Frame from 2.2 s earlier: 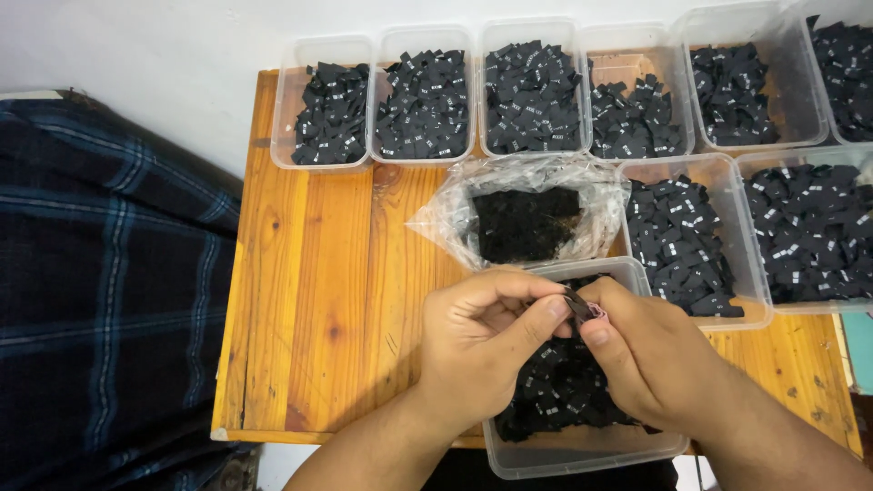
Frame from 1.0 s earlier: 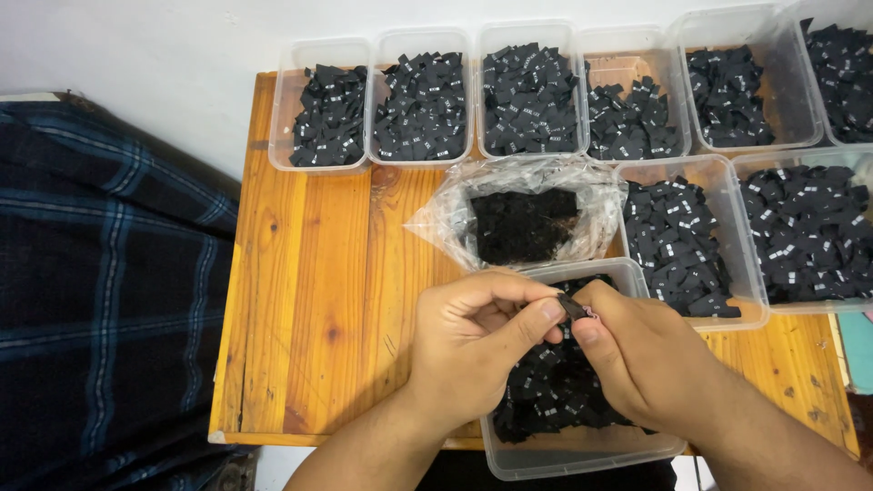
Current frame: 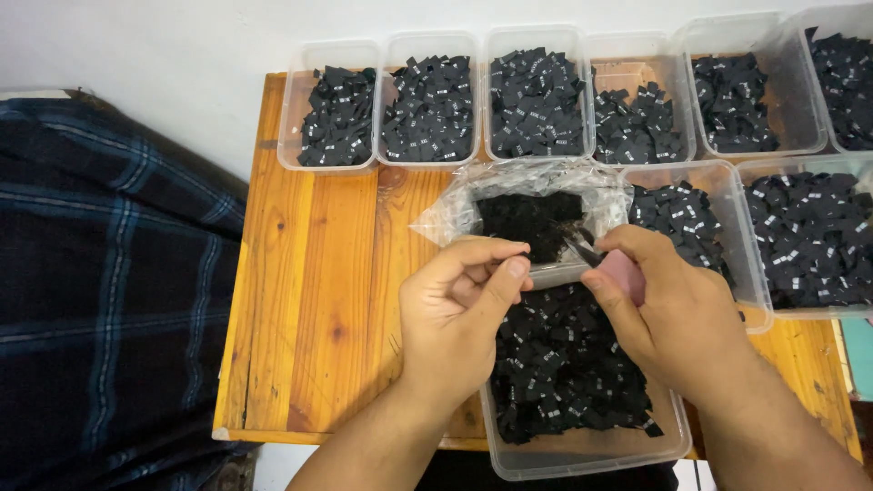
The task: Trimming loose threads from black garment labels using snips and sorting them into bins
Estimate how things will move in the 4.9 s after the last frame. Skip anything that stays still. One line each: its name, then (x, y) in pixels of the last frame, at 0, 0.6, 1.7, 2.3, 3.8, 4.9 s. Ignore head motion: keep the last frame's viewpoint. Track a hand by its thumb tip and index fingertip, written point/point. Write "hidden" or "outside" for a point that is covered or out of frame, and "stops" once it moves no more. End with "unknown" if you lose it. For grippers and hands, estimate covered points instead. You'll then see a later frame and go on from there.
pink-handled thread snips: (614, 269) (609, 272) (654, 299) (652, 296) (597, 291) (600, 294)
small black garment label: (527, 256) (528, 256) (584, 292) (578, 289) (548, 267) (568, 273)
left hand: (520, 265)/(523, 252) (528, 268)/(530, 237) (576, 304)/(566, 263) (577, 296)/(580, 281) (543, 273)/(547, 263) (555, 279)/(558, 277)
right hand: (595, 281)/(612, 241) (590, 282)/(587, 221) (592, 305)/(585, 281) (592, 295)/(590, 288) (588, 304)/(582, 267) (591, 303)/(570, 286)

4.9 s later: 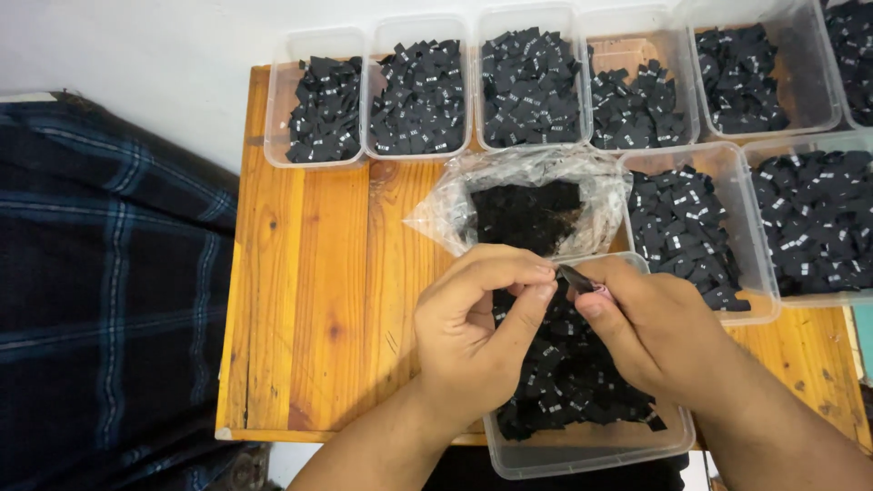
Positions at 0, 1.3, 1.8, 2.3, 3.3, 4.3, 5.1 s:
right hand: (588, 301)/(567, 282) (586, 306)/(567, 273) (582, 305)/(565, 281) (583, 305)/(567, 283) (594, 311)/(573, 292) (587, 312)/(574, 305) (587, 310)/(573, 300)

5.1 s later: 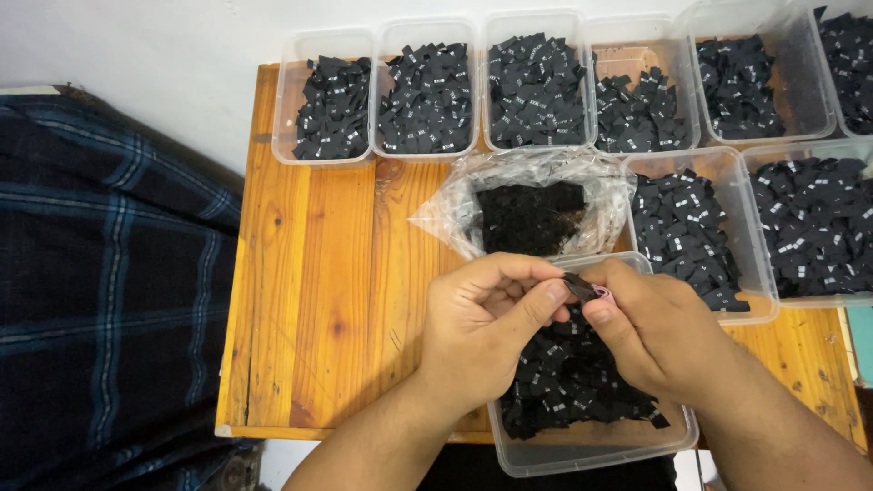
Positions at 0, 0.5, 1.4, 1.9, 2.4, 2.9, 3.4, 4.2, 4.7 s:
pink-handled thread snips: (597, 292) (596, 292) (593, 294) (590, 289) (606, 277) (598, 278) (661, 276) (764, 213) (739, 206)
small black garment label: (569, 281) (568, 282) (567, 285) (568, 279) (549, 260) (519, 232) (553, 254) hidden hidden
left hand: (560, 291)/(561, 280) (561, 292)/(558, 281) (559, 292)/(557, 284) (557, 288)/(556, 278) (545, 271)/(551, 249) (506, 243)/(519, 216) (537, 266)/(546, 244) (558, 260)/(568, 253) (572, 341)/(587, 326)
right hand: (592, 306)/(578, 298) (592, 306)/(585, 306) (587, 304)/(589, 308) (593, 298)/(598, 313) (600, 291)/(591, 259) (584, 290)/(566, 240) (610, 278)/(612, 231) (715, 219)/(722, 224) (710, 203)/(699, 187)

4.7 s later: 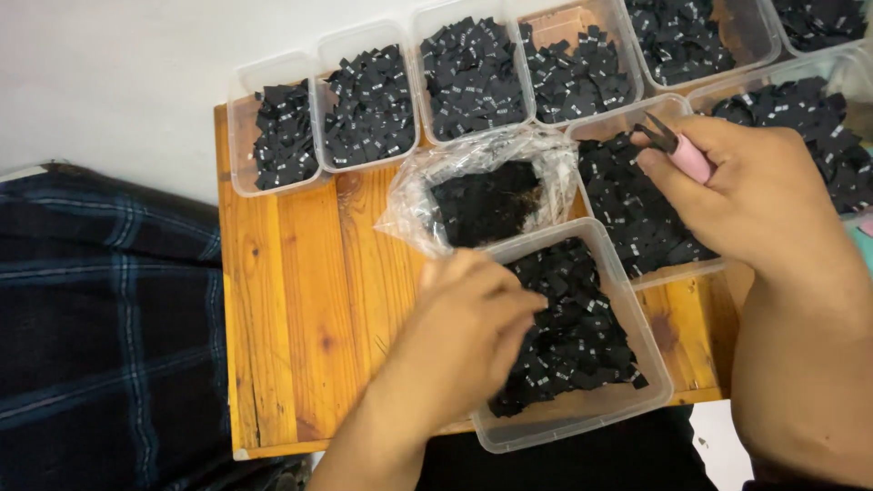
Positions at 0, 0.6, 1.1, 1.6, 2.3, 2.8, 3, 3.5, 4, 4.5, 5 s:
pink-handled thread snips: (683, 154) (671, 169) (664, 176) (665, 179) (614, 275) (611, 270) (592, 259) (587, 267) (586, 267) (561, 264) (557, 268)
small black garment label: hidden hidden hidden hidden (528, 271) (530, 274) (491, 266) (486, 258) (501, 262) (503, 263) (509, 267)
left hand: (531, 320)/(547, 302) (484, 305)/(503, 286) (483, 288)/(498, 281) (517, 276)/(522, 271) (519, 282)/(518, 255) (519, 280)/(502, 281) (499, 269)/(490, 228) (489, 261)/(498, 248) (505, 273)/(499, 242) (489, 266)/(495, 255) (500, 272)/(507, 256)
right hand: (653, 157)/(642, 141) (630, 167)/(625, 148) (622, 174)/(611, 158) (621, 175)/(612, 163) (545, 289)/(541, 255) (547, 275)/(546, 262) (580, 282)/(547, 239) (570, 290)/(555, 250) (567, 288)/(546, 251) (550, 281)/(537, 257) (551, 284)/(539, 268)

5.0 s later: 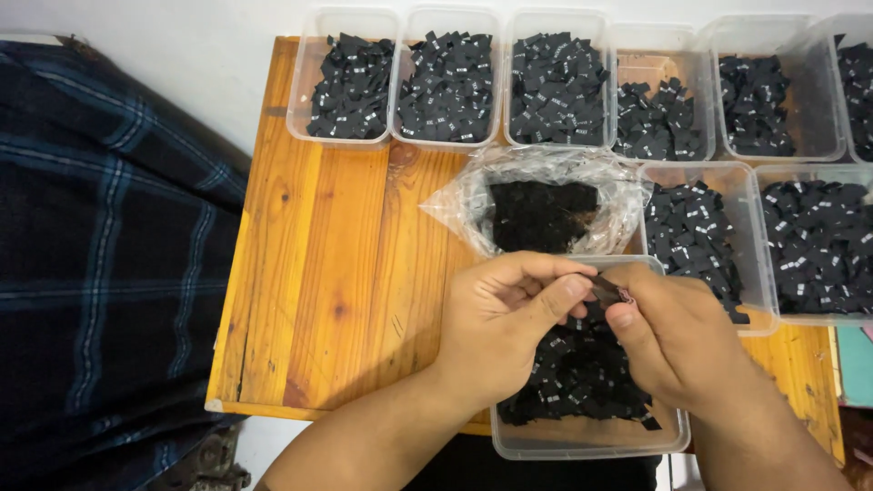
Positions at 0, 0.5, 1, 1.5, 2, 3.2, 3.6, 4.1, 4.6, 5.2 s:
left hand: (583, 284)/(590, 271) (589, 291)/(596, 280) (590, 294)/(594, 283) (592, 297)/(596, 286) (592, 296)/(594, 284) (589, 291)/(590, 285) (585, 289)/(588, 281) (592, 297)/(593, 288) stops
right hand: (617, 308)/(595, 290) (619, 311)/(602, 306) (618, 311)/(600, 306) (618, 311)/(600, 308) (619, 307)/(602, 307) (617, 307)/(607, 307) (615, 313)/(597, 304) (615, 314)/(602, 303) (615, 313)/(607, 308) (614, 313)/(608, 310)

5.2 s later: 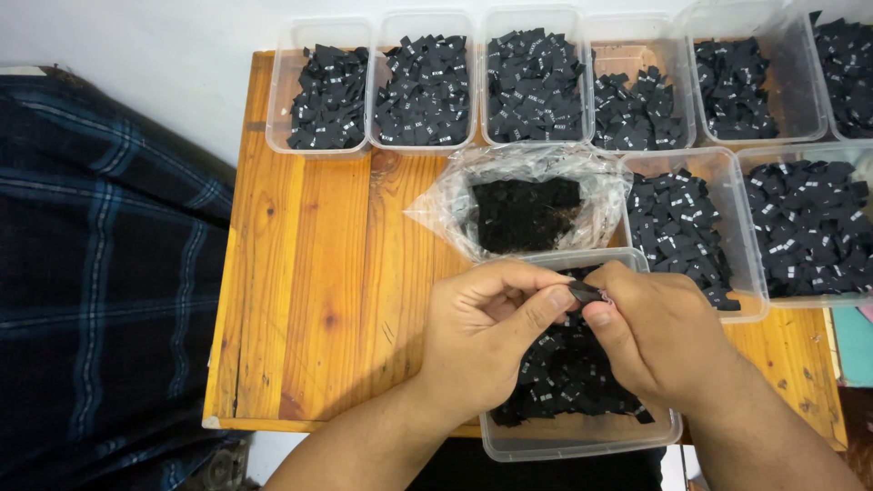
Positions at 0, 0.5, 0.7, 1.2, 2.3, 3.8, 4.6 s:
pink-handled thread snips: (602, 296) (600, 295) (599, 297) (598, 297) (598, 269) (626, 288) (642, 278)
small black garment label: (574, 288) (572, 287) (571, 289) (571, 288) (556, 269) (561, 277) (576, 286)
left hand: (567, 296)/(567, 287) (566, 294)/(566, 286) (565, 296)/(566, 290) (569, 297)/(570, 291) (548, 272)/(553, 265) (565, 287)/(564, 246) (562, 289)/(560, 240)
right hand: (594, 308)/(591, 305) (592, 304)/(593, 306) (591, 308)/(588, 305) (591, 307)/(593, 308) (597, 280)/(576, 270) (580, 288)/(580, 278) (597, 287)/(586, 277)

